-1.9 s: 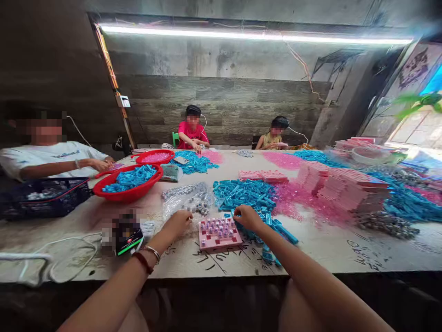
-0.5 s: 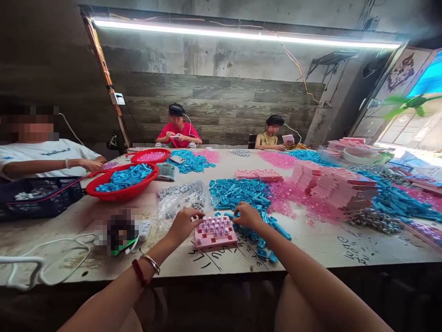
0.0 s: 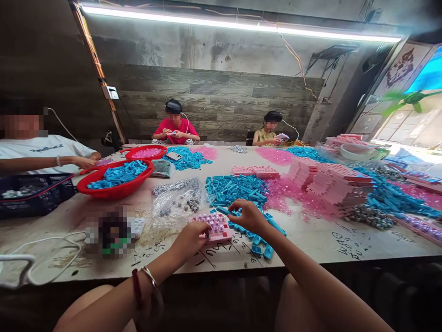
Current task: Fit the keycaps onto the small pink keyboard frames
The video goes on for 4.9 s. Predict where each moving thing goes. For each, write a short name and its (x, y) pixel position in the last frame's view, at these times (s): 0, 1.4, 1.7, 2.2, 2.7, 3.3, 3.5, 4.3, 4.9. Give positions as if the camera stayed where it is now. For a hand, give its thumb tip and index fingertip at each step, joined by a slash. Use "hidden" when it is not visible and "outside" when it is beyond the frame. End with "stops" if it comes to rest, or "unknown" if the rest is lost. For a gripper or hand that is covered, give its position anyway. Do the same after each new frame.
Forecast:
long blue spacebar keycap: (224, 211) (215, 230) (208, 232) stops
left hand: (205, 237)/(212, 235) (206, 238)/(210, 228) (201, 236)/(206, 234) (201, 238)/(206, 238) (204, 240)/(206, 241) (203, 240)/(203, 243) (203, 240)/(202, 243) (203, 236)/(207, 237) (201, 238)/(204, 240)
right hand: (230, 215)/(230, 213) (222, 233)/(218, 231) (214, 236)/(210, 232) (217, 236)/(214, 239) (220, 235)/(217, 242) (219, 236)/(216, 241) (218, 237)/(217, 243) (218, 233)/(214, 235) (217, 236)/(214, 239)

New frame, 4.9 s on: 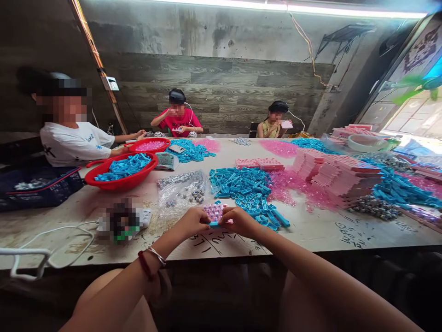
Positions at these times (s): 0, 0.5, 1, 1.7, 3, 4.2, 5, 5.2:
small pink keyboard frame: (215, 215) (214, 216) (215, 215) (214, 215) (216, 219) (214, 226) stops
left hand: (207, 227)/(209, 229) (207, 230)/(205, 233) (206, 228)/(207, 231) (206, 229)/(208, 230) (211, 229)/(205, 229) (212, 238)/(220, 226) (209, 230)/(215, 224) (208, 228)/(213, 224)
right hand: (222, 226)/(219, 228) (223, 226)/(222, 232) (225, 223)/(218, 225) (224, 220)/(217, 222) (242, 202)/(237, 196) (223, 222)/(217, 208) (223, 217)/(216, 207) (215, 223)/(211, 219)

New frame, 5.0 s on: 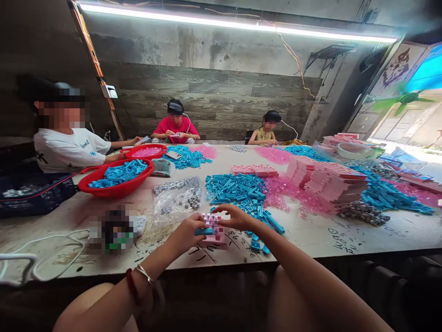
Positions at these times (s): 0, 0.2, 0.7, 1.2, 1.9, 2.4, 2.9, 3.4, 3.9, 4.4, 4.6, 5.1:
small pink keyboard frame: (210, 231) (208, 231) (201, 226) (202, 225) (206, 228) (207, 231) (203, 231) (202, 232) (200, 238) stops
long blue spacebar keycap: (204, 231) (202, 229) (198, 232) (201, 234) (201, 234) (203, 240) (202, 242) (197, 243) (195, 248) stops
left hand: (204, 237)/(211, 231) (204, 235)/(208, 231) (198, 236)/(202, 235) (196, 236)/(197, 240) (195, 238)/(197, 237) (193, 240)/(199, 239) (190, 243)/(198, 243) (143, 200)/(142, 200) (123, 207)/(116, 217) (122, 207)/(115, 217) (123, 208)/(116, 217) (119, 223)/(118, 211)
right hand: (218, 224)/(212, 214) (211, 230)/(207, 226) (208, 235)/(207, 235) (208, 236)/(208, 242) (216, 225)/(211, 218) (217, 238)/(214, 223) (211, 240)/(206, 227) (212, 240)/(205, 229) (209, 243)/(211, 228) (223, 218)/(222, 211) (235, 208)/(232, 201) (235, 201)/(233, 199)

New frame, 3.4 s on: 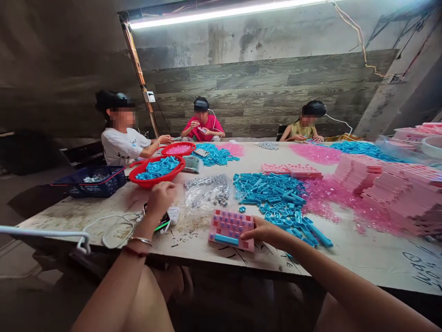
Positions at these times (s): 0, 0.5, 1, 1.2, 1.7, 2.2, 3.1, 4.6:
left hand: (178, 193)/(177, 192) (160, 198)/(155, 205) (160, 197)/(154, 205) (160, 198)/(155, 205) (158, 211)/(157, 200) (156, 200)/(155, 197) (213, 208)/(216, 201) (246, 239)/(252, 241)
right hand: (243, 240)/(235, 228) (240, 242)/(241, 227) (253, 218)/(252, 211) (267, 210)/(262, 202) (267, 202)/(265, 199) (273, 204)/(268, 200) (254, 225)/(250, 221) (271, 211)/(269, 217)

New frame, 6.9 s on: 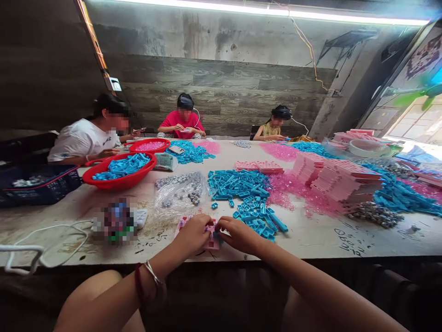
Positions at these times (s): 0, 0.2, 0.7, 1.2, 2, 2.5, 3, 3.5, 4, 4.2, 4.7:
short blue keycap: (216, 234) (216, 235) (220, 235) (217, 229) (213, 230) (213, 230) (213, 229) (212, 229) (212, 228) (210, 227) hidden
left hand: (208, 231)/(214, 228) (208, 231)/(214, 230) (211, 233)/(216, 230) (210, 229)/(215, 220) (213, 233)/(216, 232) (216, 235)/(216, 236) (216, 237)/(216, 237) (219, 235)/(214, 237) (210, 240)/(214, 215) (216, 234)/(217, 223) (216, 235)/(218, 230)
right hand: (219, 234)/(216, 233) (221, 236)/(217, 233) (228, 240)/(221, 233) (223, 236)/(219, 228) (216, 239)/(215, 238) (217, 237)/(217, 241) (218, 237)/(218, 241) (217, 237)/(216, 237) (218, 225)/(220, 224) (215, 228)/(221, 224) (213, 229)/(218, 222)

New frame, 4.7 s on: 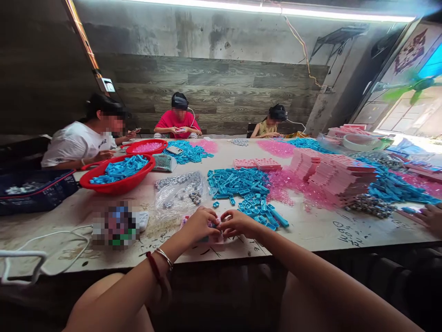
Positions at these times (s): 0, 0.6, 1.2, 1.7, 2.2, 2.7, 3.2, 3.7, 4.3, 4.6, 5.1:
small pink keyboard frame: (202, 229) (202, 231) (202, 231) (202, 231) (202, 231) (202, 231) (202, 231) (202, 231) (219, 236) stops
long blue spacebar keycap: (202, 240) (201, 239) hidden hidden hidden hidden hidden (202, 238) (217, 242) (220, 243) (220, 243)
short blue keycap: hidden hidden hidden hidden hidden hidden (219, 203) (217, 210) (217, 229) (220, 213) (219, 216)
left hand: (220, 233)/(221, 228) (219, 232)/(219, 228) (219, 234)/(218, 224) (218, 233)/(217, 228) (218, 234)/(217, 224) (222, 235)/(222, 216) (221, 220)/(225, 211) (193, 207)/(201, 204) (196, 212)/(199, 211) (203, 222)/(206, 220) (202, 221)/(207, 217)
right hand: (216, 228)/(220, 220) (216, 228)/(222, 224) (219, 221)/(224, 224) (216, 228)/(221, 231) (216, 229)/(223, 225) (237, 198)/(233, 197) (222, 206)/(216, 204) (215, 215)/(209, 211) (221, 234)/(210, 233) (221, 218)/(215, 216) (219, 220)/(213, 217)

